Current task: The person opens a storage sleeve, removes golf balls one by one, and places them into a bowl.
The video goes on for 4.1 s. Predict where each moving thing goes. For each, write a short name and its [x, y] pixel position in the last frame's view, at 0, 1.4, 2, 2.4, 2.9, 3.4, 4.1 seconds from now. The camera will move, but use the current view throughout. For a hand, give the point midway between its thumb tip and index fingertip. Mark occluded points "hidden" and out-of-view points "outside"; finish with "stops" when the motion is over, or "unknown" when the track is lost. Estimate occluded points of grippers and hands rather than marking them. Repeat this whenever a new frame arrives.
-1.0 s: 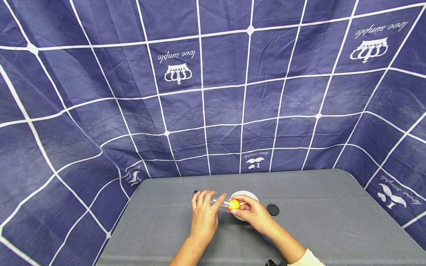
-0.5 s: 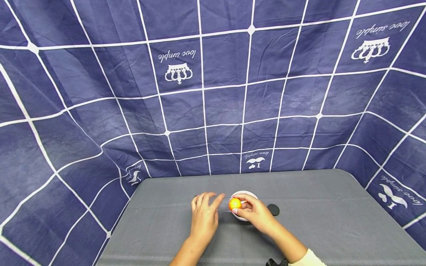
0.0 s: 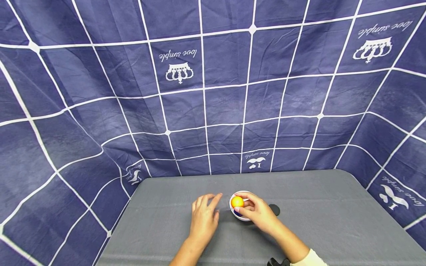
orange-yellow golf ball: [238, 202] [244, 209] [245, 211] stops
right hand: [233, 205] [240, 212] stops

